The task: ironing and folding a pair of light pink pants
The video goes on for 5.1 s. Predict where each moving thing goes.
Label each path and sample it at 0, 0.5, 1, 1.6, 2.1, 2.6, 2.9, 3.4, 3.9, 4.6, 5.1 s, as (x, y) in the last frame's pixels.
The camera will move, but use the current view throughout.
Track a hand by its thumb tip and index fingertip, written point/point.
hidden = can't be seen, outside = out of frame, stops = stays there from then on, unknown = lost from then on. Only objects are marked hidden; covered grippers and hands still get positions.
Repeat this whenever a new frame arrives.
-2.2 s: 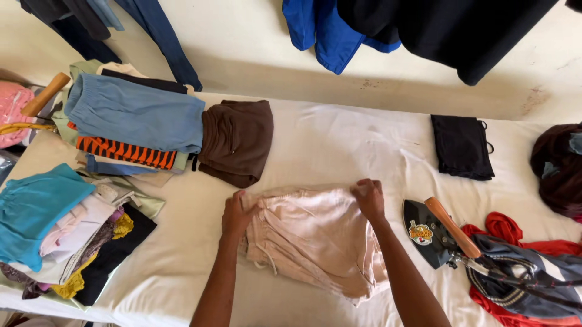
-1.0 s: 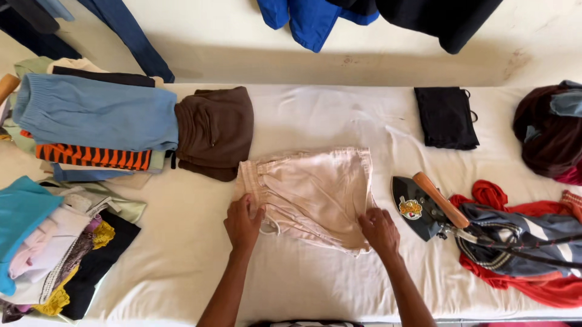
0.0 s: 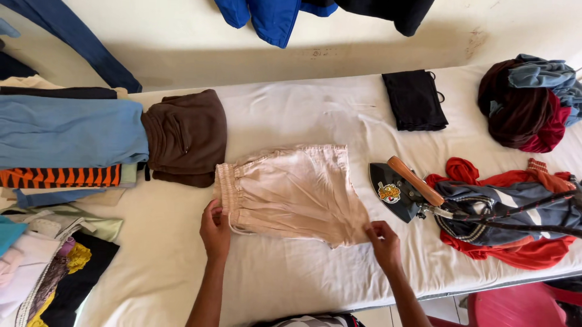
light pink shorts: (291, 193) (291, 197) (292, 201) (293, 211) (294, 214) (294, 213) (291, 212) (297, 214) (301, 205) (293, 204) (291, 206)
left hand: (224, 213)/(216, 200) (232, 190)/(211, 182) (233, 212)/(213, 199) (242, 217)/(225, 200) (253, 201)/(247, 183) (248, 195)/(240, 178) (264, 193)/(257, 175) (251, 188)/(243, 174) (253, 183)/(251, 174) (269, 212)/(267, 191) (304, 267)/(305, 259)
right hand: (366, 227)/(368, 229) (349, 201)/(357, 198) (359, 219)/(370, 220) (344, 216)/(351, 205) (331, 205)/(334, 189) (332, 195)/(339, 177) (309, 189)/(312, 167) (333, 175)/(340, 157) (338, 158)/(342, 150) (315, 205)/(315, 184) (307, 197)/(307, 176)

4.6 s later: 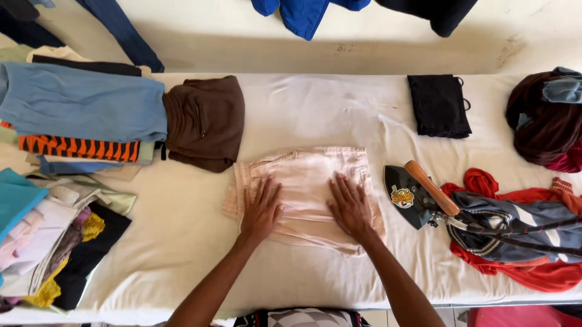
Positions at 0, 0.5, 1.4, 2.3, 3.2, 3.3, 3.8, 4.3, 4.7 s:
light pink shorts: (306, 195) (304, 197) (303, 199) (309, 200) (304, 207) (303, 207) (307, 201) stops
black iron with wooden handle and tiger sticker: (412, 195) (412, 195) (412, 195) (410, 193) (314, 189) (311, 184) (342, 171) (345, 171) (306, 164)
left hand: (281, 201)/(281, 180) (310, 260)/(312, 251) (292, 236)/(296, 236) (247, 190)/(233, 177) (236, 188)/(230, 184) (238, 191)/(230, 185) (245, 196)/(230, 183) (241, 190)/(227, 181) (232, 198)/(223, 192)
right hand: (328, 199)/(330, 178) (320, 191)/(322, 170) (306, 182)/(308, 161) (416, 186)/(422, 172) (309, 179)/(307, 164) (307, 179)/(306, 164) (344, 163)/(343, 154) (344, 166)/(351, 163) (306, 162)/(302, 154)

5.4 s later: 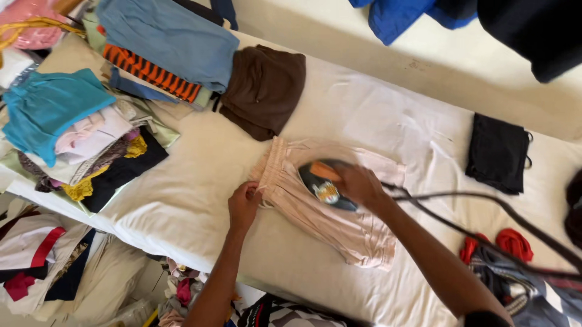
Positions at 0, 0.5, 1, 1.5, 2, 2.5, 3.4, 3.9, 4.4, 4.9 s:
light pink shorts: (327, 205) (326, 192) (324, 202) (323, 202) (328, 195) (328, 197) (331, 194) (329, 201) stops
black iron with wooden handle and tiger sticker: (331, 185) (341, 211) (325, 174) (311, 196) (336, 221) (362, 247) (318, 250) (370, 197) (404, 153) (415, 137)
left hand: (263, 190)/(258, 186) (258, 196)/(256, 189) (298, 240)/(300, 240) (289, 245)/(292, 247) (265, 188)/(252, 176) (267, 181)/(260, 173) (259, 156)/(261, 153) (271, 151)/(267, 144) (273, 149)/(265, 140) (278, 148)/(267, 144)
right hand: (335, 183)/(336, 176) (347, 206)/(350, 202) (328, 167)/(333, 162) (313, 189)/(313, 182) (340, 219)/(340, 211) (369, 242)/(368, 232) (317, 251)/(320, 249) (376, 194)/(375, 185) (424, 152)/(423, 121) (428, 127)/(430, 111)

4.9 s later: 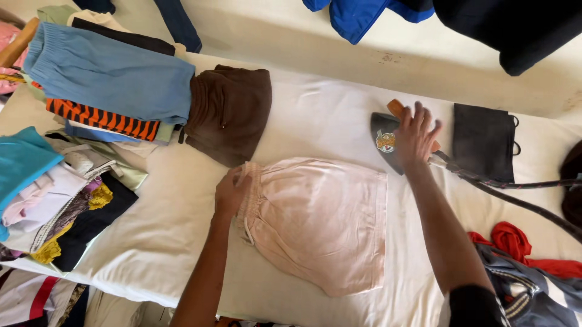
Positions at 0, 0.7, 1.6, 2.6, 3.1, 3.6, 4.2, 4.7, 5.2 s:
light pink shorts: (316, 223) (316, 224) (354, 245) (348, 233) (349, 235) (299, 221) stops
left hand: (251, 175)/(241, 170) (269, 184)/(257, 172) (367, 221)/(362, 179) (335, 197)/(321, 176) (333, 180)/(331, 163) (279, 156)/(276, 142) (284, 160)/(289, 152) (296, 148)/(296, 148) (307, 184)/(308, 174)
right hand: (405, 131)/(405, 115) (360, 184)/(361, 173) (390, 224)/(382, 215) (349, 250)/(366, 232) (304, 278)/(302, 274) (248, 263)/(245, 265) (252, 266)/(250, 261) (251, 267)/(252, 269) (291, 224)/(293, 211)

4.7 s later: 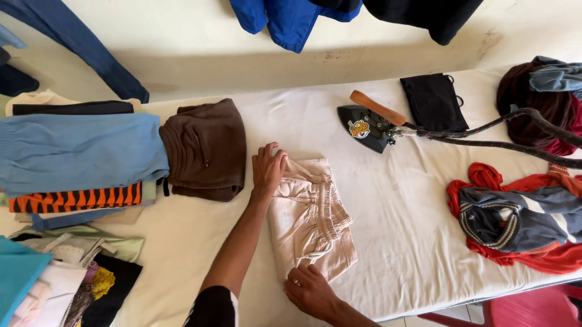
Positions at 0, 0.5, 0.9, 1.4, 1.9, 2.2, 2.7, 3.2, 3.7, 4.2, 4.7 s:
black iron with wooden handle and tiger sticker: (367, 126) (367, 126) (367, 126) (367, 126) (367, 126) (367, 126) (367, 126) (369, 125) (366, 138) (352, 165) (330, 176)
left hand: (284, 158)/(284, 158) (306, 187)/(304, 178) (316, 177)/(308, 171) (301, 159)/(298, 159) (288, 165)/(286, 148) (285, 202)/(278, 183) (276, 212)/(260, 190) (273, 220)/(272, 199) (291, 197)/(287, 195) (286, 202)/(285, 198) (292, 204)/(288, 189)
right hand: (287, 283)/(289, 284) (307, 229)/(304, 216) (298, 239)/(296, 216) (269, 291)/(260, 269) (297, 212)/(297, 191) (299, 200)/(301, 180) (317, 184)/(316, 160) (374, 106)/(386, 78) (380, 130)/(376, 117) (370, 158)/(364, 142) (350, 170)/(343, 153)

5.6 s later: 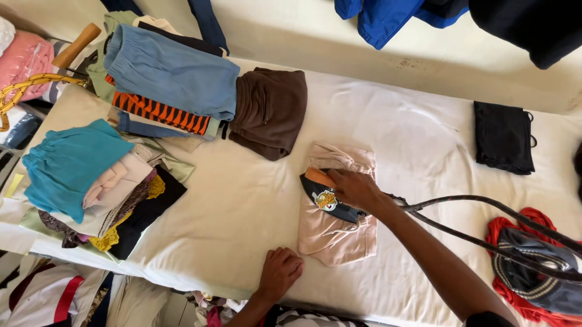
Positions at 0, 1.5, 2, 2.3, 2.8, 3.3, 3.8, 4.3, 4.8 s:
light pink shorts: (338, 207) (338, 207) (338, 207) (338, 207) (339, 206) (339, 207) (355, 164) (340, 192) (336, 198)
black iron with wooden handle and tiger sticker: (333, 195) (348, 105) (351, 104) (353, 106) (363, 105) stops
left hand: (302, 264)/(300, 264) (299, 195)/(299, 184) (297, 187)/(290, 176) (258, 213)/(262, 209) (295, 175)/(298, 172) (322, 155)/(317, 145) (305, 205)/(309, 193) (321, 221)/(333, 212) (348, 241)/(359, 229)
right hand: (339, 188)/(335, 179) (358, 105)/(356, 86) (364, 116)/(362, 88) (357, 99)/(365, 90) (344, 171)/(358, 145) (356, 171)/(359, 157) (374, 211)/(370, 200) (342, 207)/(341, 195) (359, 154)/(362, 148)

